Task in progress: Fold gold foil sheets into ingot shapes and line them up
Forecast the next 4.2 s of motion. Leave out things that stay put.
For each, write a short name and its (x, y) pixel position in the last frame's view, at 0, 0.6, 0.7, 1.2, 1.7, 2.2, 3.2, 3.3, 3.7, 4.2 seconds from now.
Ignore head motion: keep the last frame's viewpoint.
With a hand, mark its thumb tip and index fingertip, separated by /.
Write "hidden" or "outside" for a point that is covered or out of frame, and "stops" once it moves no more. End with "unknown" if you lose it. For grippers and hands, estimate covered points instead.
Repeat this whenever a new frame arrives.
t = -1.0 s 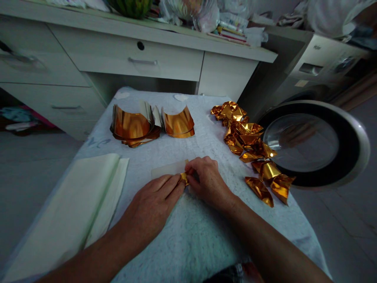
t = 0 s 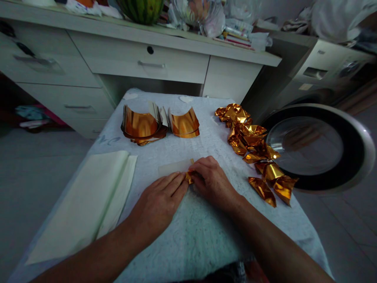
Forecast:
gold foil sheet with white backing: (180, 169) (179, 172) (179, 173) (177, 176) (176, 174) (178, 174) (182, 170) (183, 170) (184, 173) (179, 161)
left hand: (176, 189)/(188, 181) (169, 196)/(184, 185) (167, 199)/(181, 187) (166, 209)/(168, 194) (167, 205)/(170, 193) (164, 207)/(169, 193) (183, 191)/(182, 186) (183, 186)/(183, 186) (180, 184)/(183, 182) (176, 169)/(158, 143)
right hand: (193, 175)/(188, 174) (191, 176)/(188, 178) (190, 176)/(188, 178) (178, 180)/(188, 176) (178, 182)/(187, 174) (191, 181)/(190, 173) (196, 174)/(195, 167) (196, 174)/(195, 168) (197, 175)/(194, 173) (201, 170)/(199, 160)

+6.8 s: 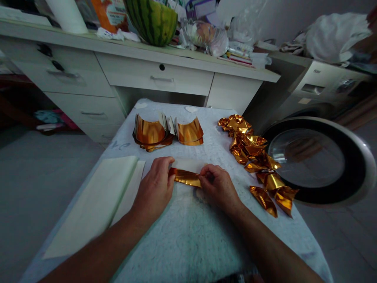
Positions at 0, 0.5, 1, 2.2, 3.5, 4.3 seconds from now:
left hand: (171, 174)/(174, 162) (186, 193)/(189, 182) (183, 195)/(184, 180) (177, 198)/(179, 180) (176, 187)/(179, 180) (182, 180)/(187, 175)
right hand: (202, 178)/(201, 179) (201, 177)/(199, 171) (193, 186)/(186, 185) (196, 211)/(190, 188) (196, 185)/(189, 183) (197, 185)/(193, 185)

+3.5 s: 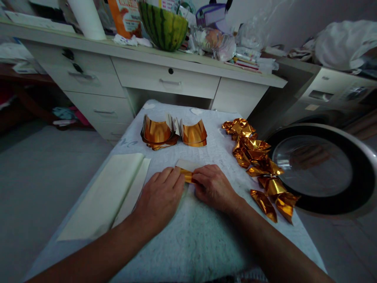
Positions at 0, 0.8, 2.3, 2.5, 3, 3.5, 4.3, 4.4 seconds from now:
left hand: (178, 185)/(182, 179) (184, 180)/(189, 175) (187, 187)/(186, 191) (187, 187)/(185, 191) (184, 188)/(184, 191) (184, 187)/(183, 191) (185, 187)/(193, 187) (185, 188)/(193, 187)
right hand: (197, 185)/(191, 183) (198, 186)/(195, 185) (193, 190)/(196, 191) (194, 188)/(196, 191) (196, 190)/(197, 191) (195, 189)/(197, 191) (190, 188)/(196, 184) (189, 187)/(196, 184)

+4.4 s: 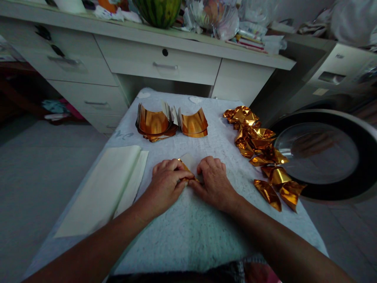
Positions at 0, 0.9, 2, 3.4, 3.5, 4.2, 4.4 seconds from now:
gold foil sheet with white backing: (188, 169) (189, 171) (190, 172) (186, 162) (186, 160) (195, 166) (194, 166)
left hand: (186, 180)/(194, 178) (183, 181)/(195, 178) (183, 180)/(195, 178) (179, 162)/(176, 148) (181, 163)/(178, 149) (182, 183)/(194, 159) (183, 180)/(194, 169)
right hand: (190, 179)/(198, 175) (202, 181)/(198, 163) (205, 182)/(197, 163) (212, 165)/(212, 147) (211, 163)/(209, 150) (205, 163)/(207, 160) (205, 164)/(206, 161)

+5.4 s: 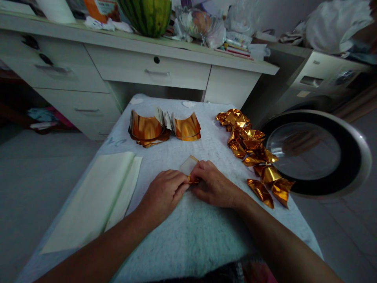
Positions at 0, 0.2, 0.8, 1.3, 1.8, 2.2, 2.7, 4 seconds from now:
left hand: (186, 184)/(187, 188) (185, 186)/(185, 189) (182, 183)/(182, 189) (180, 184)/(180, 188) (181, 182)/(180, 188) (180, 184)/(189, 178) stops
right hand: (195, 190)/(193, 186) (193, 186)/(192, 187) (192, 182)/(193, 185) (194, 182)/(193, 186) (193, 181)/(194, 185) (193, 182)/(192, 178) (188, 182)/(190, 175) (201, 183)/(190, 164)

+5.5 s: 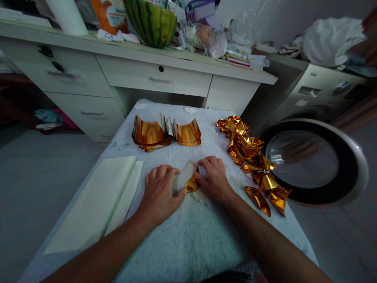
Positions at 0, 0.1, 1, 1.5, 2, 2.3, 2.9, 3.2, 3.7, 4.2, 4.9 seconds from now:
gold foil sheet with white backing: (187, 178) (187, 179) (189, 169) (190, 170) (188, 167) (188, 169) (185, 179) (182, 182) stops
left hand: (182, 188)/(180, 175) (182, 188)/(181, 177) (178, 174)/(173, 168) (173, 170)/(177, 167) (184, 176)/(181, 162) (180, 173)/(181, 163) (178, 173)/(186, 164) (176, 176)/(186, 169) (179, 182)/(189, 178) (176, 184)/(181, 185) (175, 187)/(179, 191)
right hand: (196, 173)/(197, 165) (197, 174)/(196, 167) (199, 174)/(201, 170) (196, 181)/(199, 176) (191, 182)/(199, 167) (195, 178)/(199, 168) (201, 185)/(190, 177) (192, 192)/(183, 192) (184, 193)/(182, 193) (184, 189)/(185, 191) (184, 189)/(185, 190)

